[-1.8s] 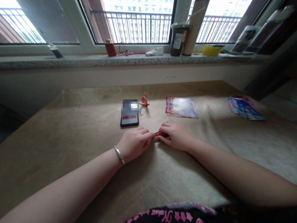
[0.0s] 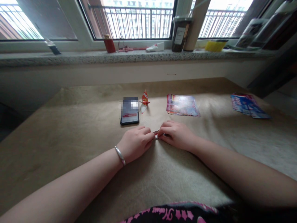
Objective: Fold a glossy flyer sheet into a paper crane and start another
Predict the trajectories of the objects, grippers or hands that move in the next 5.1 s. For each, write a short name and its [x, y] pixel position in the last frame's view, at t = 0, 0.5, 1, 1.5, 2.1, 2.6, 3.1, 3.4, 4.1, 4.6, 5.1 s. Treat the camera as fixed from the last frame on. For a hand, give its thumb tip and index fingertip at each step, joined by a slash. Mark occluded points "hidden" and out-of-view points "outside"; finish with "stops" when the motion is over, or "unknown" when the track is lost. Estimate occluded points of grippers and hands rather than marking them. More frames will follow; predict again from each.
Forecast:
left hand: [154, 139]/[151, 140] [150, 140]/[152, 140] [148, 141]/[152, 143] [148, 139]/[152, 138] [148, 139]/[153, 139] [151, 141]/[155, 139] [151, 141]/[154, 140] [151, 141]/[155, 139] [150, 142]/[153, 140] [150, 143]/[154, 141] [151, 144]/[157, 139]
right hand: [160, 137]/[159, 137] [160, 135]/[159, 136] [160, 137]/[160, 138] [161, 137]/[159, 138] [160, 138]/[160, 139] [160, 137]/[160, 138] [161, 138]/[161, 139] [162, 138]/[162, 140] [162, 137]/[160, 139] [163, 138]/[162, 140] [165, 138]/[166, 141]

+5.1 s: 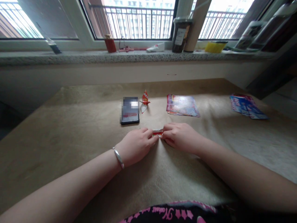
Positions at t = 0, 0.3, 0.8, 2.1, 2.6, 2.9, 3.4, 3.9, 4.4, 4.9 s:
left hand: [152, 143]/[158, 138] [151, 142]/[157, 139] [148, 141]/[148, 143] [149, 142]/[150, 142] [146, 140]/[146, 143] [148, 139]/[148, 139] [151, 140]/[155, 135] [152, 138]/[154, 136] [153, 135]/[153, 134] [153, 134]/[154, 133]
right hand: [165, 138]/[166, 140] [168, 137]/[167, 140] [169, 138]/[168, 141] [164, 138]/[165, 140] [168, 139]/[170, 141] [167, 138]/[167, 138] [160, 139]/[160, 137] [159, 135]/[160, 136] [159, 131]/[159, 131] [158, 130]/[159, 131]

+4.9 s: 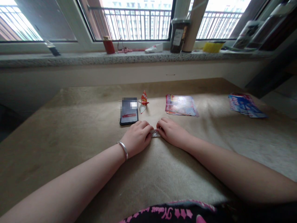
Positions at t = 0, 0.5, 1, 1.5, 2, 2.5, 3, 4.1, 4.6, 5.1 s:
left hand: [152, 134]/[152, 133] [151, 134]/[153, 131] [151, 134]/[151, 133] [152, 133]/[152, 132] [151, 133]/[152, 132] [151, 135]/[150, 137] [153, 136]/[150, 137] [152, 135]/[147, 137] [150, 136]/[146, 138] [147, 136]/[143, 138]
right hand: [157, 129]/[158, 130] [157, 130]/[157, 129] [157, 133]/[159, 131] [157, 131]/[157, 130] [157, 133]/[157, 132] [157, 134]/[158, 133] [155, 136]/[158, 135] [156, 134]/[159, 135] [158, 134]/[161, 135] [161, 134]/[165, 134]

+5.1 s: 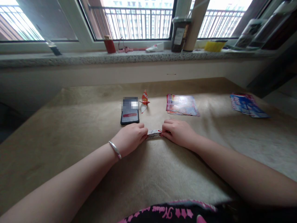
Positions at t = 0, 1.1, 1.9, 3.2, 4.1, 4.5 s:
left hand: [147, 135]/[143, 138] [151, 134]/[147, 137] [151, 131]/[153, 134] [153, 136]/[154, 137] stops
right hand: [162, 134]/[165, 134] [163, 133]/[165, 133] [160, 133]/[159, 133] stops

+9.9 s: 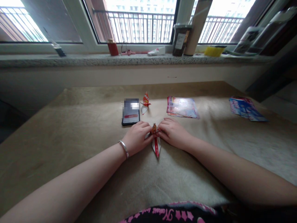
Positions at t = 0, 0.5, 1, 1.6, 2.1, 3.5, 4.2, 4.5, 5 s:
right hand: [157, 134]/[160, 135] [161, 138]/[162, 138] [161, 138]/[160, 138] [160, 140]/[162, 139] [162, 139]/[162, 140] [159, 134]/[164, 136] [159, 135]/[162, 135] [158, 134]/[162, 133] [159, 135]/[158, 131]

